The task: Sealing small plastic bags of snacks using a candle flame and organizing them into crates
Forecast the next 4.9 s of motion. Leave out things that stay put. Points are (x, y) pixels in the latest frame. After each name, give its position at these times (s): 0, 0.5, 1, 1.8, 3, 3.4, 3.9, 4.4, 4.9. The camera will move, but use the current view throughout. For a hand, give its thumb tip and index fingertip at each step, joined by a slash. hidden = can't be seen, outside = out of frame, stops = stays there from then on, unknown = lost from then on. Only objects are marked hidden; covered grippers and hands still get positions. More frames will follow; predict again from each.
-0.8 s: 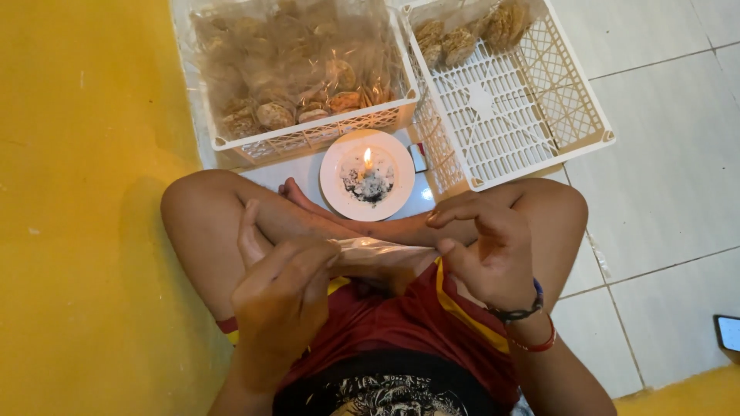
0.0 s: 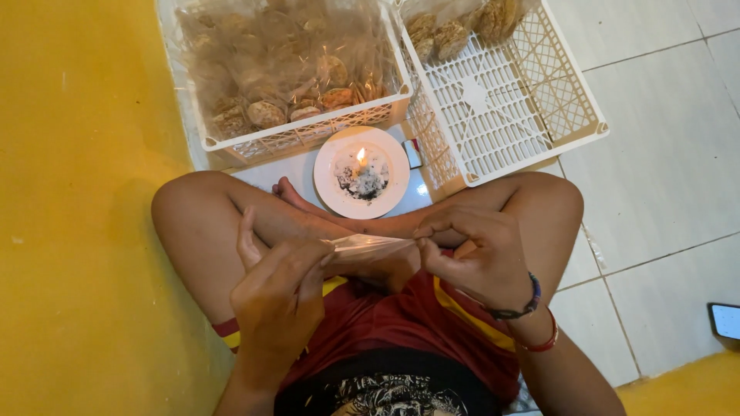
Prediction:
clear plastic bag of round snacks: (370, 255) (338, 226) (355, 209) (361, 193) (375, 207) (377, 207) (388, 203) stops
left hand: (319, 257)/(328, 253) (314, 221)/(315, 217) (326, 174)/(329, 177) (348, 178)/(344, 172) (348, 179)/(352, 177) (349, 178)/(353, 178) (364, 169)/(369, 170) (365, 167)/(370, 167) (361, 168)/(364, 167)
right hand: (424, 247)/(421, 237) (415, 230)/(391, 190) (391, 182)/(386, 183) (388, 173)/(384, 175) (396, 170)/(393, 174) (396, 170)/(394, 174) (414, 170)/(412, 174) (413, 169)/(413, 174) (407, 163)/(406, 172)

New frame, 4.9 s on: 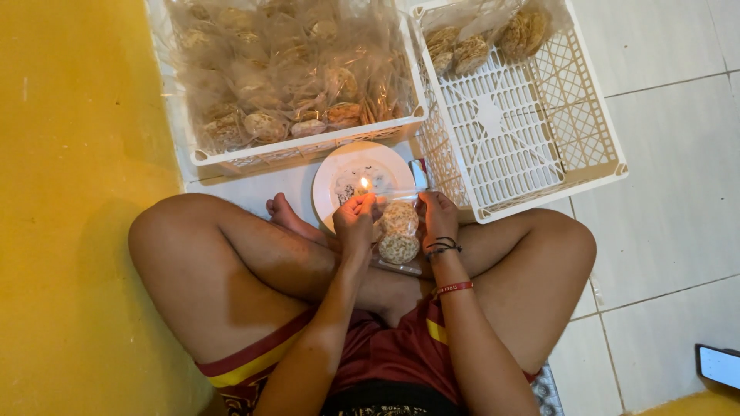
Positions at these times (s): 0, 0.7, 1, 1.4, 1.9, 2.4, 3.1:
clear plastic bag of round snacks: (398, 232) (383, 229) (375, 228) (368, 231) (360, 246) (410, 250) (403, 230)
left hand: (373, 196)/(376, 194) (353, 197)/(357, 196) (342, 198)/(345, 197) (334, 203)/(335, 199) (324, 254)/(330, 246) (372, 229)/(373, 228) (369, 199)/(375, 199)
right hand: (423, 192)/(422, 202) (406, 192)/(406, 201) (397, 191)/(398, 200) (383, 193)/(384, 201) (370, 215)/(365, 218) (430, 206)/(427, 212) (427, 193)/(424, 194)

